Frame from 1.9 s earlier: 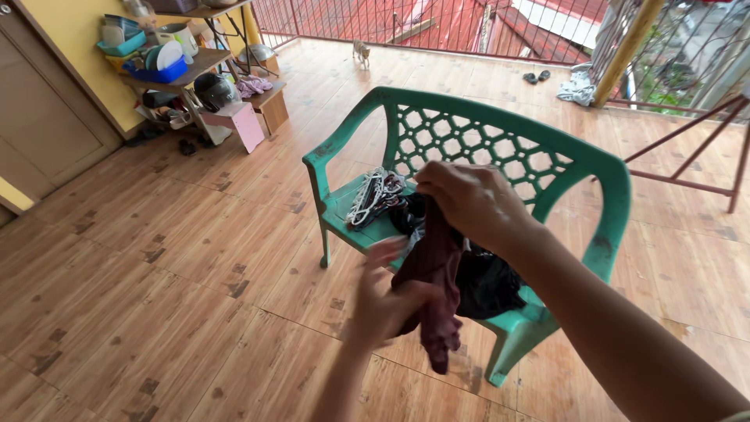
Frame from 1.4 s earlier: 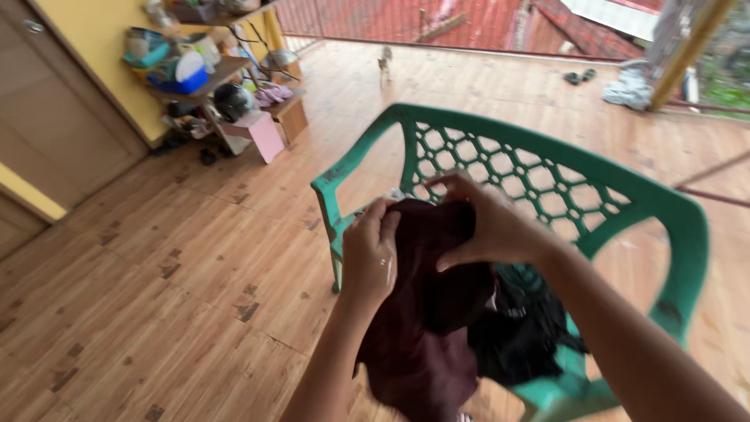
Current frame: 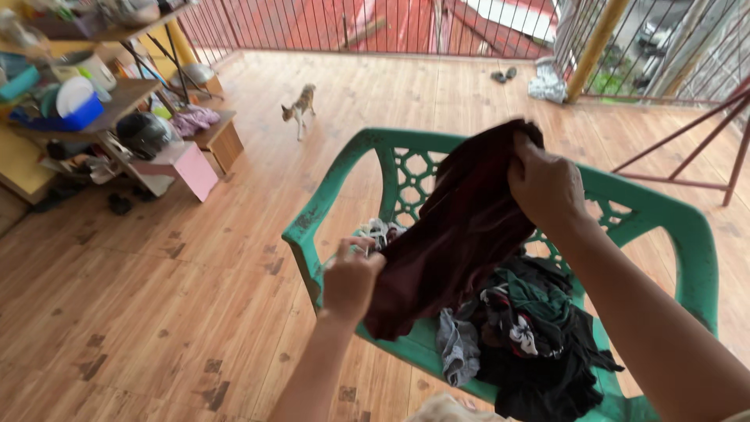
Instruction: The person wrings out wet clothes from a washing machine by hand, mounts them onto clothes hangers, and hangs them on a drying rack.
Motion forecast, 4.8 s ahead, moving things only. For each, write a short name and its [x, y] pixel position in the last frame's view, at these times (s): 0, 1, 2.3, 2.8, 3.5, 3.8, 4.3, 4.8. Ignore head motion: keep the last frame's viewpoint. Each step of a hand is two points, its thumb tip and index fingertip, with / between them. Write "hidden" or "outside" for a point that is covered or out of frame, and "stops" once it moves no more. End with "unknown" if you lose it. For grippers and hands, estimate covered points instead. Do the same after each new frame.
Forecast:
maroon top: [455, 232] [305, 283] [366, 169] [480, 228] [456, 193] [487, 216] [633, 343] outside
black plastic hanger: hidden [409, 268] [508, 159] [540, 169] [516, 209] [557, 228] outside outside
left hand: [369, 260]/[372, 256] [253, 316]/[253, 292] [335, 124]/[342, 116] [460, 122]/[460, 117] [512, 81]/[521, 78] [534, 93]/[564, 71] [594, 165]/[630, 150] outside
right hand: [513, 164]/[519, 135] [435, 271]/[435, 273] [543, 133]/[552, 134] [638, 166]/[636, 194] [558, 254]/[564, 232] [574, 267]/[543, 269] outside outside

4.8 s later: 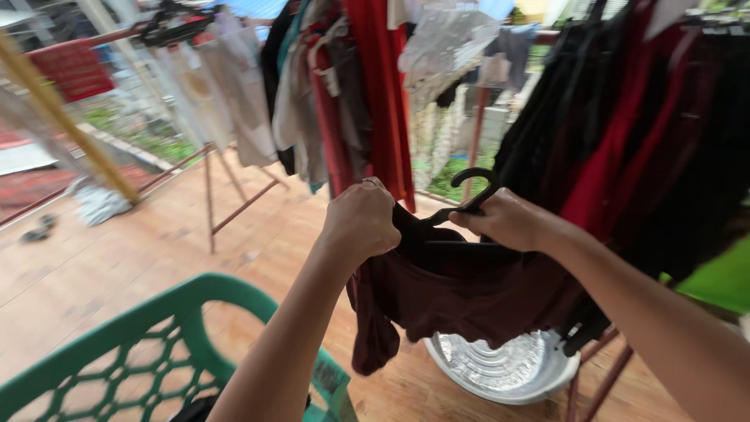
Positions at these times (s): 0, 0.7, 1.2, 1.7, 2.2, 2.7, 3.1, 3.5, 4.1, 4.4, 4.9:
maroon top: [457, 293] [442, 304] [439, 291] [477, 281] [467, 291] [460, 301] [440, 279] [430, 220] [455, 167] [463, 158] [428, 134]
black plastic hanger: [451, 223] [485, 202] [469, 208] [494, 162] [511, 153] [512, 180] [452, 195] [461, 165] [488, 65] [484, 77] [480, 52]
left hand: [380, 229]/[379, 215] [425, 221]/[428, 169] [415, 209]/[419, 199] [423, 326]/[415, 315] [392, 325]/[393, 328] [350, 349]/[355, 346] [403, 267]/[402, 250] [439, 306]/[415, 244] [460, 146]/[448, 110] [464, 123]/[462, 122] [426, 32]/[429, 38]
right hand: [452, 218]/[474, 227] [492, 193]/[510, 225] [464, 199]/[485, 227] [496, 139]/[511, 184] [522, 132]/[523, 175] [521, 157]/[510, 189] [453, 182]/[442, 193] [471, 128]/[460, 142] [496, 21]/[485, 31] [493, 25]/[483, 32] [484, 60]/[488, 60]

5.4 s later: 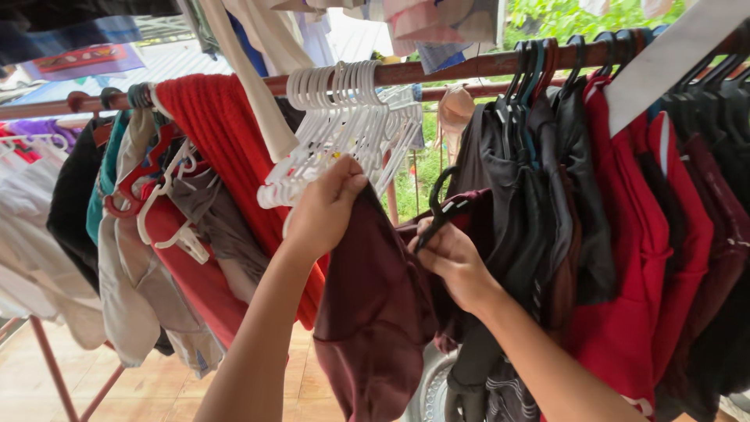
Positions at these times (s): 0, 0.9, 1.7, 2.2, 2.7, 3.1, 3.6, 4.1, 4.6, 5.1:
maroon top: [375, 311] [387, 340] [398, 349] [395, 354] [389, 354] [394, 368] [383, 368] [374, 382] stops
black plastic hanger: [438, 220] [424, 222] [430, 223] [419, 235] [410, 245] [400, 259] [370, 280] [385, 306] [364, 297] [367, 289]
left hand: [356, 178]/[354, 175] [378, 245]/[379, 248] [384, 258]/[379, 251] [370, 289]/[364, 285] [363, 296]/[357, 296] [354, 317]/[347, 315] [324, 327]/[319, 323] [325, 347]/[327, 340] [312, 340]/[308, 334] [311, 329]/[309, 324]
right hand: [423, 252]/[426, 231] [411, 256]/[413, 240] [406, 251]/[410, 235] [402, 260]/[406, 247] [394, 266]/[399, 255] [378, 284]/[381, 270] [430, 258]/[437, 259] [422, 271]/[423, 269] [412, 292]/[407, 279] [423, 286]/[419, 276]

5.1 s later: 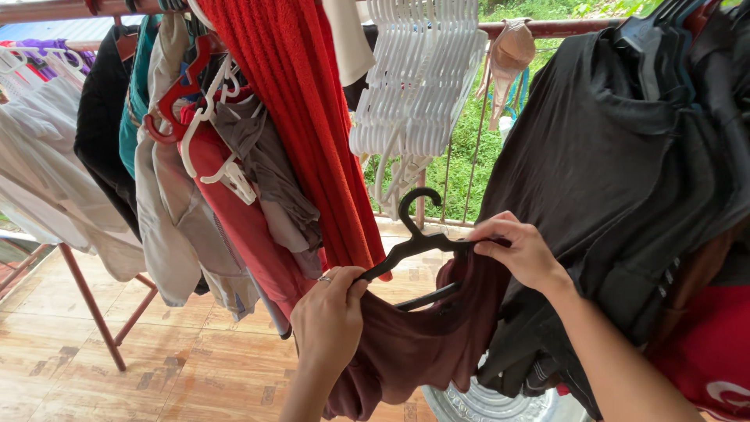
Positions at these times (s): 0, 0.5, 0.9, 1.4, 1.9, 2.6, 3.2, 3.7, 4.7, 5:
maroon top: [416, 340] [420, 336] [422, 345] [428, 340] [426, 342] [432, 343] [490, 297] [519, 226] [481, 236] hidden
black plastic hanger: [420, 246] [426, 252] [425, 260] [428, 254] [433, 248] [449, 259] [500, 205] [587, 23] hidden hidden
left hand: [361, 281]/[359, 276] [365, 282]/[361, 278] [365, 297]/[362, 293] [371, 292]/[367, 287] [373, 288]/[371, 281] [383, 289]/[380, 284] [485, 279]/[473, 251] [585, 382]/[526, 254] [508, 397]/[470, 332] outside/[578, 396]
right hand: [477, 249]/[473, 238] [481, 258]/[477, 250] [480, 271]/[481, 253] [489, 248]/[487, 243] [490, 243]/[484, 236] [504, 260]/[495, 256] [473, 233]/[477, 236] [583, 67]/[559, 53] outside outside

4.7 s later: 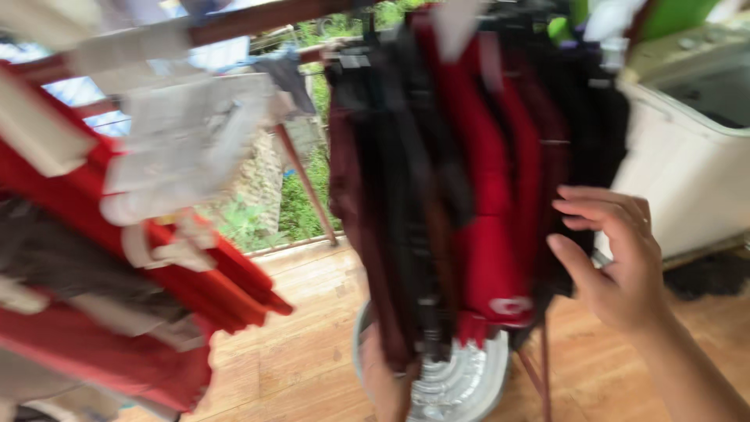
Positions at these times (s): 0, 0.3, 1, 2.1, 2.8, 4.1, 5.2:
gray garment: hidden hidden hidden hidden hidden [646, 186] [699, 102]
left hand: [425, 357]/[378, 319] [520, 356]/[484, 330] [724, 194]/[702, 194] [676, 123]/[672, 113] [684, 133]/[663, 122] [678, 133]/[664, 129] [718, 91]/[696, 80]
right hand: [554, 237]/[563, 205] [694, 293]/[708, 274] outside [738, 118]/[731, 121] [681, 161]/[663, 156] [654, 177]/[652, 179] [696, 107]/[679, 124]

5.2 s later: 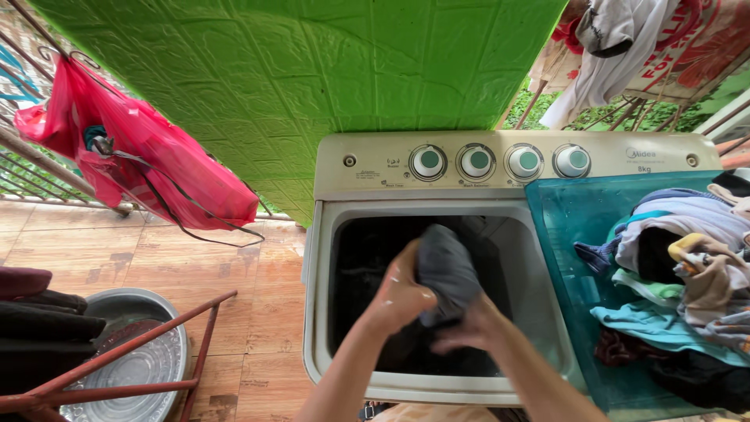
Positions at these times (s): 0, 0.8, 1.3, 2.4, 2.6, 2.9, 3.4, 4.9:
gray garment: [445, 275] [419, 281] [427, 277] [439, 271] [442, 283] [453, 271] [430, 293] [228, 405]
left hand: [432, 293]/[435, 242] [358, 249]/[398, 243] [375, 238]/[405, 244] [384, 237]/[430, 254] [378, 254]/[452, 252] [380, 240]/[416, 238] [458, 242]/[451, 268] outside/[141, 395]
right hand: [450, 276]/[448, 276] [453, 258]/[428, 257] [474, 243]/[450, 245] [471, 262]/[481, 261] [479, 275]/[495, 276] [498, 292]/[500, 236] [414, 374]/[411, 362] [254, 362]/[247, 321]

